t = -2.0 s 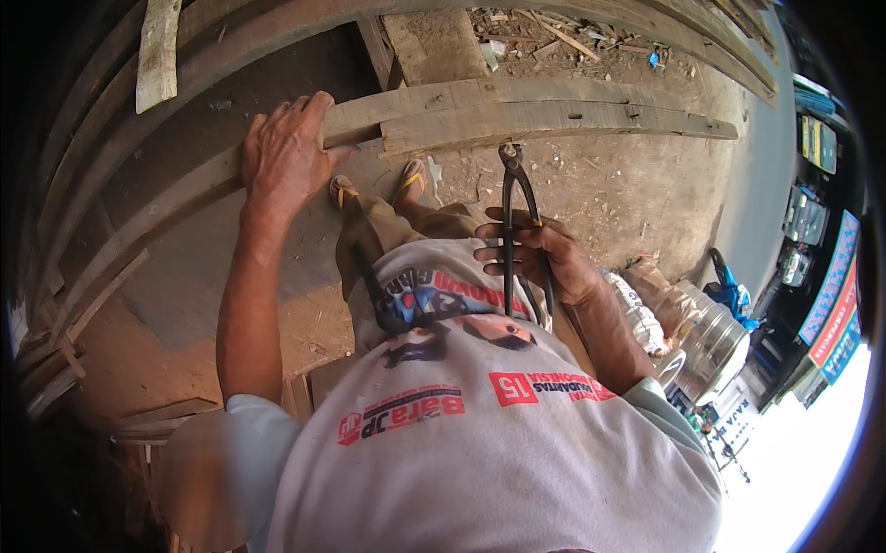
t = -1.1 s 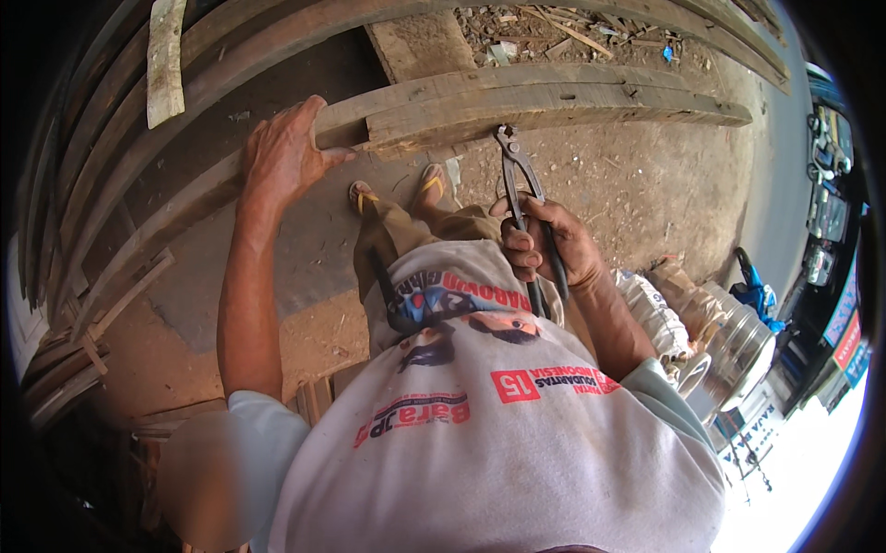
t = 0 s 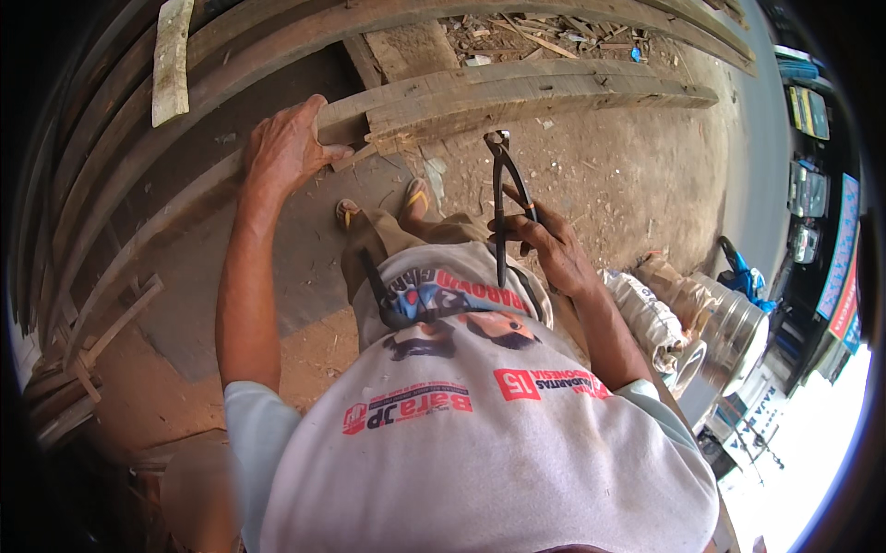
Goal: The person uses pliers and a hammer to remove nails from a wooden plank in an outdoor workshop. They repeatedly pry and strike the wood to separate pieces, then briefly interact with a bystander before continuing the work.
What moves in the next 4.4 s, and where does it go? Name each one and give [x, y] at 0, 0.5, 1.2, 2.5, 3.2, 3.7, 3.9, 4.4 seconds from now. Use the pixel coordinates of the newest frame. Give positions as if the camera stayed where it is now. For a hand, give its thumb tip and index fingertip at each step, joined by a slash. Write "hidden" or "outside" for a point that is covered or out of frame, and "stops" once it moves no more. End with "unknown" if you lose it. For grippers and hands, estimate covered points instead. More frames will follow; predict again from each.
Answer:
black metal pincer pliers: [507, 194] [519, 187] [525, 186] [556, 185] [557, 186] [557, 187] [561, 187] [579, 182]
long wooden plank with nailed-on piece: [365, 115] [373, 116] [370, 120] [387, 119] [391, 116] [387, 113] [389, 114] [402, 112]
left hand: [343, 151]/[319, 103] [346, 151]/[323, 100] [332, 151]/[315, 112] [359, 157]/[343, 109] [360, 162]/[345, 98] [358, 154]/[341, 102] [354, 145]/[341, 104] [364, 127]/[360, 106]
right hand: [522, 219]/[510, 193] [541, 197]/[519, 178] [527, 203]/[516, 217] [554, 200]/[552, 186] [556, 196]/[551, 202] [547, 198]/[545, 217] [549, 199]/[551, 220] [568, 187]/[574, 213]

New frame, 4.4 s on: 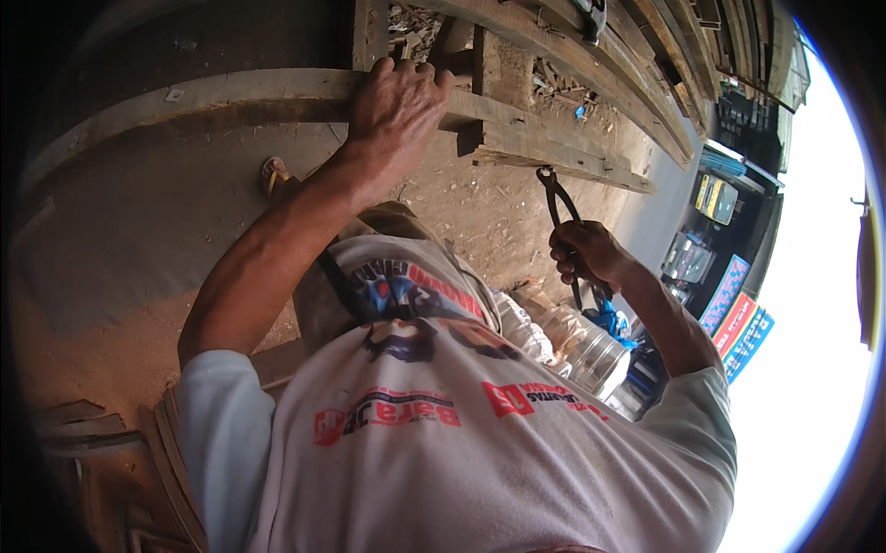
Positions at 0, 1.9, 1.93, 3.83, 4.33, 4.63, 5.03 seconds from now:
black metal pincer pliers: [566, 224] outside outside outside stops
claw hammer with black handle: [592, 17] [592, 17] [592, 17] [554, 180] [585, 178] [564, 226] [603, 256]
long wooden plank with nailed-on piece: [464, 113] [282, 101] [282, 102] [401, 109] [430, 126] [449, 141] [448, 128]
left hand: [416, 106]/[426, 86] [407, 149]/[399, 94] [408, 148]/[399, 95] [374, 134]/[383, 88] [400, 153]/[413, 99] [425, 165]/[431, 99] [421, 160]/[428, 88]
right hand: [557, 226]/[556, 246] outside outside [582, 212]/[570, 176] [585, 226]/[599, 193] [564, 242]/[546, 240] [597, 267]/[578, 251]

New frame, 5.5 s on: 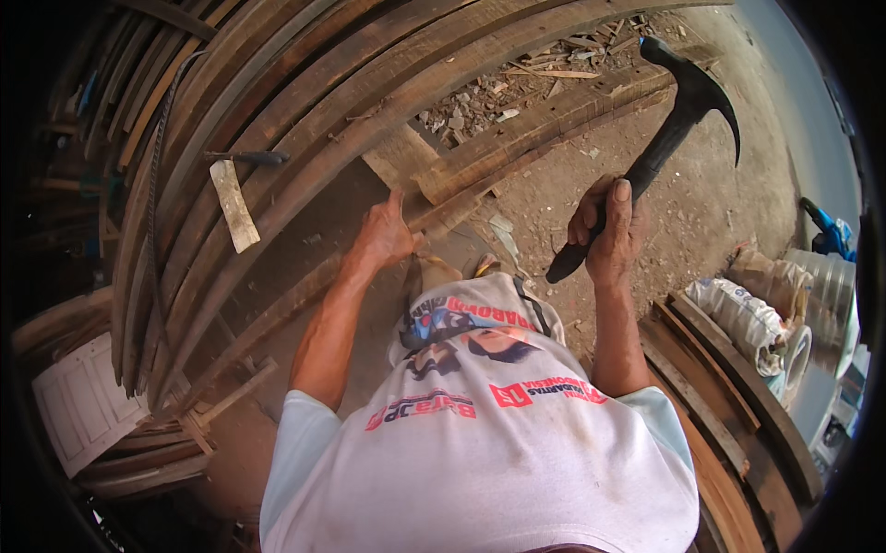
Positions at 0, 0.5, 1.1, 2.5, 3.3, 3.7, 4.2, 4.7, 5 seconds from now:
claw hammer with black handle: [647, 166] [668, 160] [700, 189] [515, 196] [731, 180] [508, 181] [500, 203] [473, 223] [473, 213]
long wooden plank with nailed-on piece: [424, 205] [426, 205] [428, 203] [389, 201] [393, 203] [392, 201] [391, 199] [392, 201] [365, 221]
left hand: [418, 234]/[393, 189] [418, 236]/[393, 192] [419, 235]/[395, 190] [381, 229]/[360, 200] [383, 229]/[363, 204] [382, 229]/[363, 202] [382, 231]/[363, 205] [383, 230]/[366, 198] [358, 257]/[348, 223]
right hand: [620, 184]/[592, 202] [638, 174]/[611, 187] [642, 184]/[622, 192] [510, 214]/[537, 211] [655, 220]/[602, 146] [502, 213]/[526, 219] [495, 232]/[514, 231] [462, 243]/[480, 242] [465, 247]/[480, 255]

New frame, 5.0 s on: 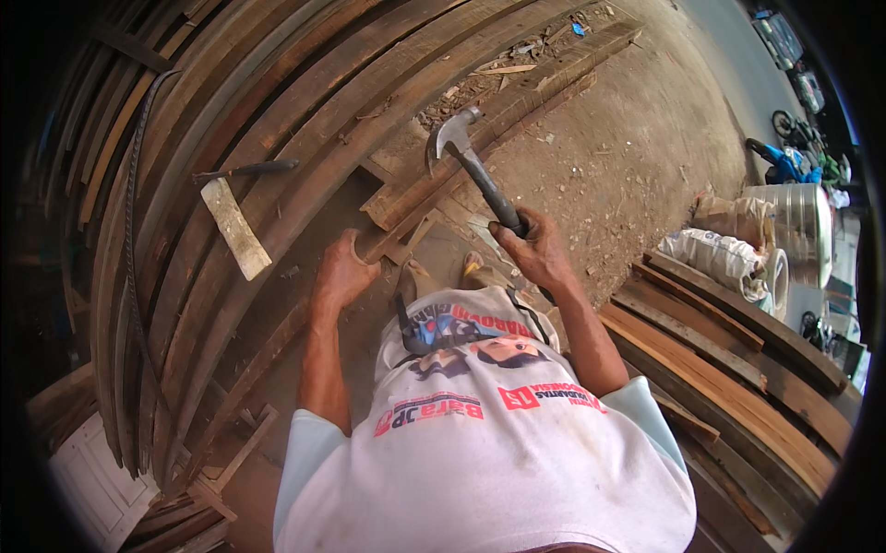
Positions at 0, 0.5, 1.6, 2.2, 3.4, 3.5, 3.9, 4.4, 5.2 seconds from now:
claw hammer with black handle: [494, 198] [551, 229] [560, 220] [557, 249] [528, 260] [528, 261] [534, 261] [538, 252] [504, 221]
long wooden plank with nailed-on piece: [377, 228] [345, 268] [376, 275] [309, 321] [350, 277] [349, 277] [344, 262] [367, 281] [376, 268]
left hand: [376, 266]/[357, 234] [340, 309]/[342, 286] [375, 308]/[364, 287] [309, 334]/[285, 317] [377, 287]/[353, 270] [378, 291]/[348, 268] [360, 271]/[316, 237] [379, 298]/[348, 263] [390, 294]/[358, 260]
right hand: [496, 229]/[506, 236] [537, 239]/[543, 256] [545, 230]/[546, 249] [541, 257]/[544, 275] [526, 283]/[535, 287] [528, 284]/[538, 288] [532, 280]/[541, 284] [535, 274]/[544, 274] [507, 247]/[514, 247]

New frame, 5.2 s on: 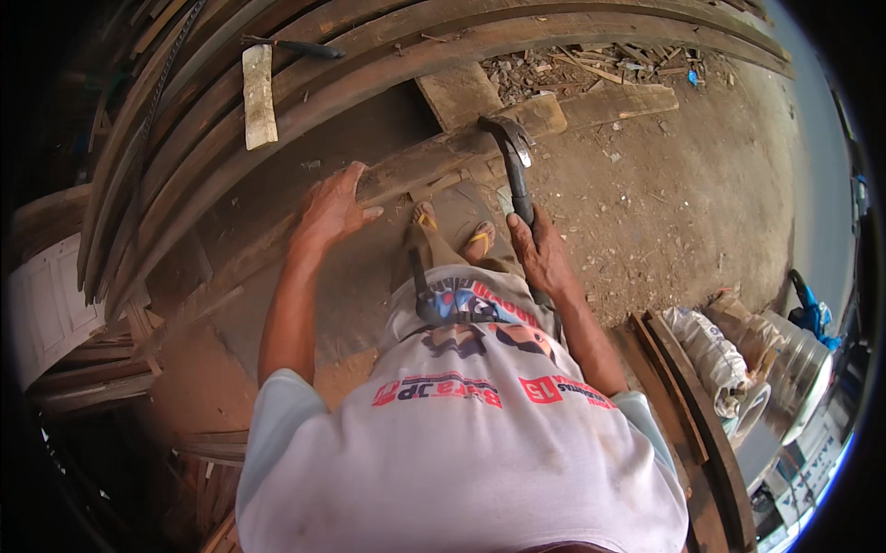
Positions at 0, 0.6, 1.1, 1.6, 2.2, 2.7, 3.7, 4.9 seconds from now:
claw hammer with black handle: [519, 194] [523, 175] [503, 182] [497, 200] [494, 191] [519, 192] [499, 184] [558, 300]
long wooden plank with nailed-on piece: [374, 184] [374, 174] [357, 184] [374, 171] [372, 167] [350, 144] [366, 170] [369, 168]
left hand: [375, 215]/[360, 169] [369, 206]/[362, 149] [363, 209]/[348, 164] [375, 192]/[361, 152] [374, 198]/[362, 151] [354, 148]/[340, 125] [380, 188]/[349, 152] [382, 184]/[351, 154]
right hand: [509, 220]/[519, 225] [506, 189]/[517, 206] [486, 203]/[501, 216] [484, 216]/[501, 227] [476, 203]/[491, 218] [500, 203]/[503, 223] [467, 208]/[477, 219] [540, 325]/[514, 226]

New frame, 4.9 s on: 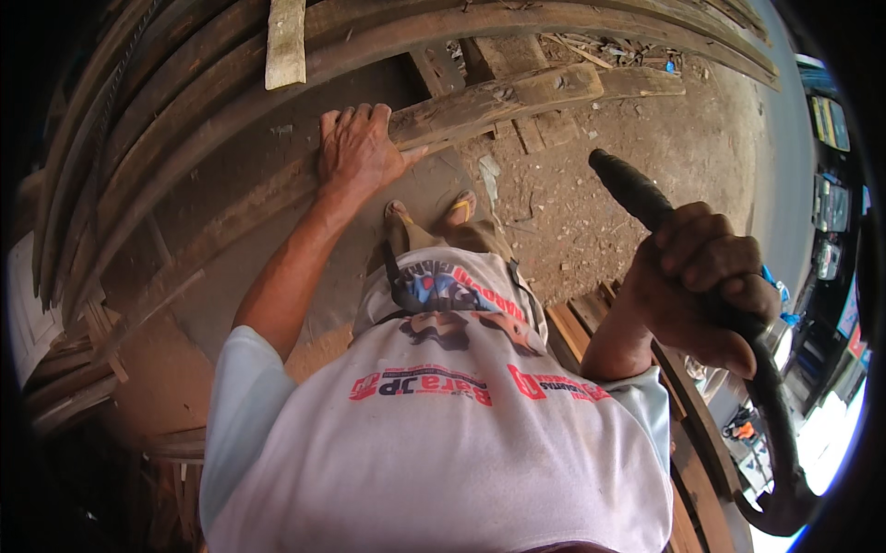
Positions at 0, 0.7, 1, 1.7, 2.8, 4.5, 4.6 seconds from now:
claw hammer with black handle: [727, 297] [610, 203] [615, 155] [593, 186] [626, 259] [526, 35] [525, 33]
long wooden plank with nailed-on piece: [404, 133] [411, 130] [411, 126] [409, 114] [396, 111] [369, 132] [369, 128]
left hand: [418, 152]/[383, 115] [425, 150]/[388, 119] [425, 144]/[387, 112] [425, 140]/[387, 98] [390, 142]/[393, 84] [438, 115]/[433, 111] [435, 112]/[433, 111]
right hand: [713, 315]/[681, 233] [590, 225]/[575, 216] [580, 184]/[569, 190] [559, 198]/[554, 215] [633, 260]/[628, 240] outside outside

